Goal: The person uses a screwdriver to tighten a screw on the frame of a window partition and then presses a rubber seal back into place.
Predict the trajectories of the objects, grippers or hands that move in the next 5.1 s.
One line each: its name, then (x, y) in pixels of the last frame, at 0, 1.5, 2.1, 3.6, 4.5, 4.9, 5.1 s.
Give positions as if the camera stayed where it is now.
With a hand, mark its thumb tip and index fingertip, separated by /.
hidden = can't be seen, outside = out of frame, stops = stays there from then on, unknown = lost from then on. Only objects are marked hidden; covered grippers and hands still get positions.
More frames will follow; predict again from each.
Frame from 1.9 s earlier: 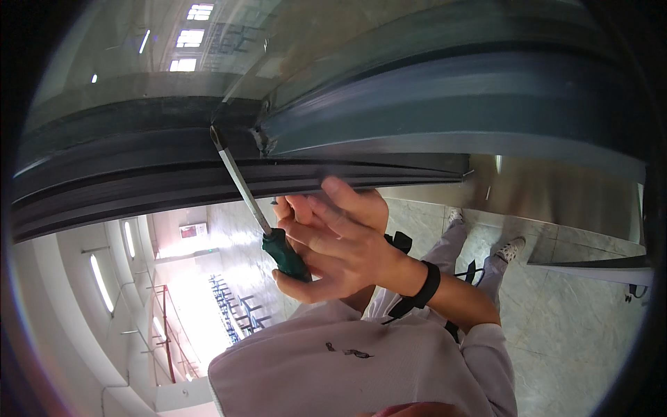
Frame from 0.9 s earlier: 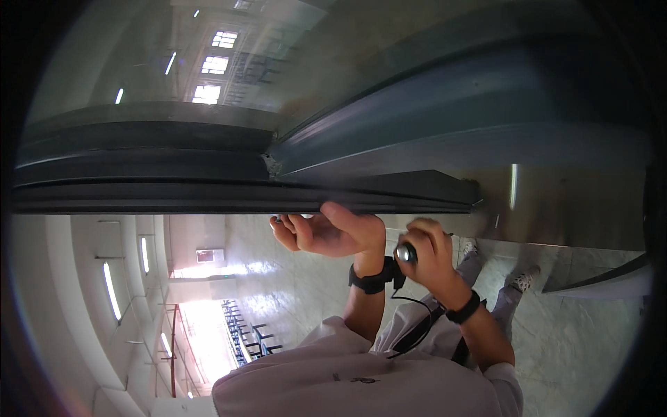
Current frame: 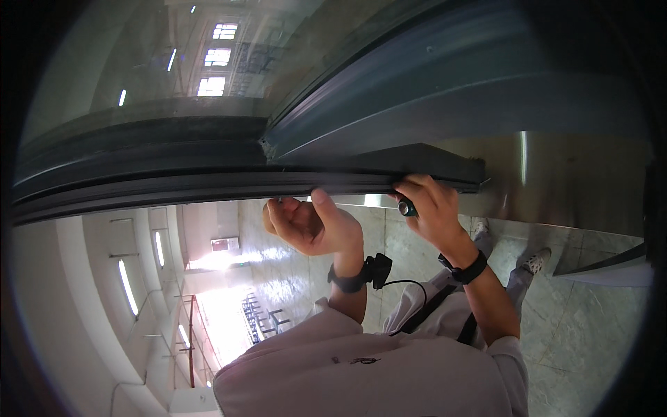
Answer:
green-handled screwdriver: (406, 206) (425, 195) (456, 270) (346, 275) (353, 274) (345, 272) (352, 273)
left hand: (317, 192)/(270, 197) (331, 183)/(246, 189) (380, 151)/(311, 135) (401, 147)/(353, 118) unknown
right hand: (404, 197)/(402, 187) (400, 189)/(412, 180) (436, 255)/(455, 252) (342, 295)/(343, 327) (348, 306)/(349, 334) (338, 308)/(346, 322) (345, 307)/(350, 325)

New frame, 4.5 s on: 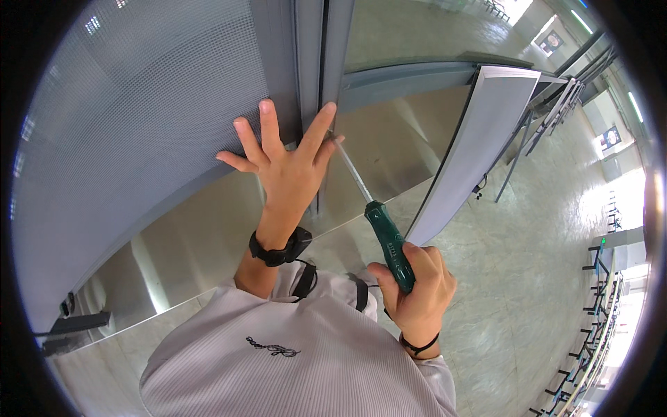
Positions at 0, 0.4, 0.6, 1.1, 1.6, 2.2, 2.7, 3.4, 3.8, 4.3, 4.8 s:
green-handled screwdriver: (374, 210) (371, 209) (377, 204) (390, 202) (384, 201) (378, 198) (372, 202) (366, 206) (369, 223) (377, 222) (362, 222)
small metal screw: (330, 133) (328, 132) (323, 130) (326, 124) (321, 124) (325, 123) (326, 128) (322, 127) (317, 121) (323, 125) (325, 130)
right hand: (373, 264)/(415, 242) (376, 262)/(407, 235) (382, 251)/(411, 233) (445, 218)/(401, 244) (396, 256)/(428, 238) (388, 260)/(428, 259) (393, 249)/(414, 260) (382, 261)/(388, 265) (406, 261)/(376, 287) (433, 248)/(384, 278) (399, 251)/(374, 268)

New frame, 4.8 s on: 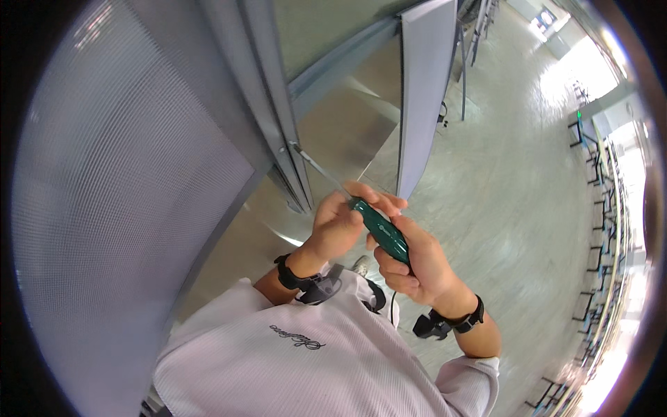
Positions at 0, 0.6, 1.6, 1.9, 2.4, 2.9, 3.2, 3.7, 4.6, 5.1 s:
green-handled screwdriver: (357, 204) (344, 204) (326, 188) (326, 210) (312, 247) (332, 259) (333, 253) (314, 253) (349, 209) (356, 185)
small metal screw: (292, 144) (289, 147) (279, 136) (281, 146) (269, 164) hidden hidden hidden (273, 156) (273, 156)
left hand: (357, 216)/(372, 200) (345, 225)/(357, 192) (310, 208)/(313, 170) (303, 239)/(311, 201) (326, 282)/(330, 237) (351, 252)/(340, 258) (343, 243)/(333, 250) (325, 249)/(310, 250) (310, 190)/(321, 174) (307, 150)/(328, 133)
right hand: (400, 213)/(385, 236) (379, 219)/(372, 218) (363, 215)/(376, 265) (376, 260)/(387, 241) (371, 293)/(359, 289) (403, 276)/(399, 268) (394, 261)/(390, 250) (391, 271)/(382, 266) (385, 242)/(372, 213) (385, 230)/(387, 196)

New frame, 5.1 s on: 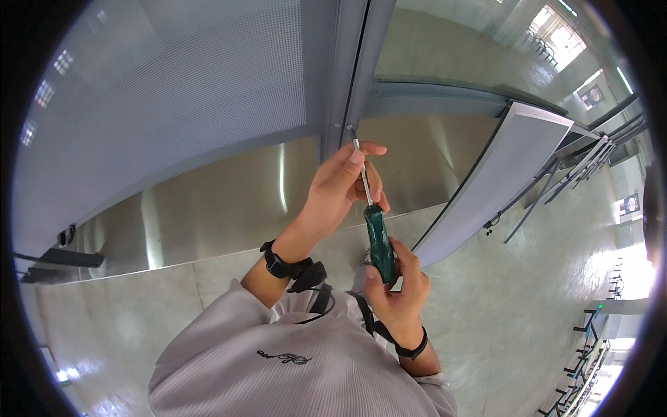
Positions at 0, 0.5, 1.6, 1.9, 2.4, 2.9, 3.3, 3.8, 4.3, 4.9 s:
green-handled screwdriver: (373, 212) (375, 207) (397, 200) (394, 198) (395, 202) (391, 202) (402, 198) (392, 196) (382, 187) (389, 195)
small metal screw: (350, 127) (357, 127) (362, 131) (360, 130) (367, 131) (356, 134) (362, 128) (364, 129) (367, 121) (362, 130)
left hand: (355, 150)/(383, 152) (361, 150)/(386, 157) (393, 217)/(413, 197) (387, 207)/(416, 206) (388, 219)/(417, 207) (386, 206)/(414, 214) (380, 209)/(421, 206) (329, 260)/(340, 256) (317, 252)/(331, 245) (381, 193)/(403, 204)
right hand: (368, 269)/(392, 243) (369, 263)/(393, 240) (396, 254)/(422, 245) (420, 235)/(387, 251) (387, 236)/(402, 233) (393, 241)/(414, 234) (425, 223)/(399, 245) (394, 213)/(405, 217) (389, 186)/(369, 206) (393, 237)/(415, 216)

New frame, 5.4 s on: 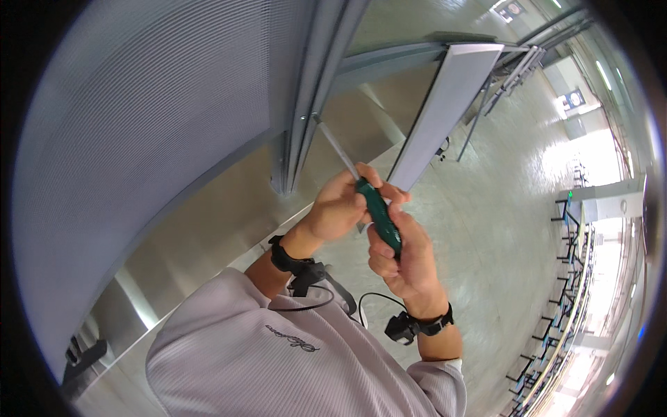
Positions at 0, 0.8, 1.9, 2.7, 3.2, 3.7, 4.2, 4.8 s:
green-handled screwdriver: (363, 185) (363, 187) (359, 184) (407, 287) (399, 284) (386, 274) (393, 276) (378, 244)
small metal screw: (315, 116) (313, 114) (317, 121) (288, 117) stops
left hand: (355, 202)/(374, 180) (362, 201)/(377, 187) (352, 190)/(374, 178) (330, 265)/(330, 260) (376, 338)/(373, 334) (317, 209)/(313, 207) (303, 194)/(291, 192) (300, 218)/(308, 226)
right hand: (392, 205)/(386, 239) (382, 213)/(379, 221) (362, 210)/(381, 208) (415, 301)/(418, 306) (398, 291)/(402, 291) (391, 285)/(397, 285) (396, 284)/(402, 284) (384, 264)/(379, 254)

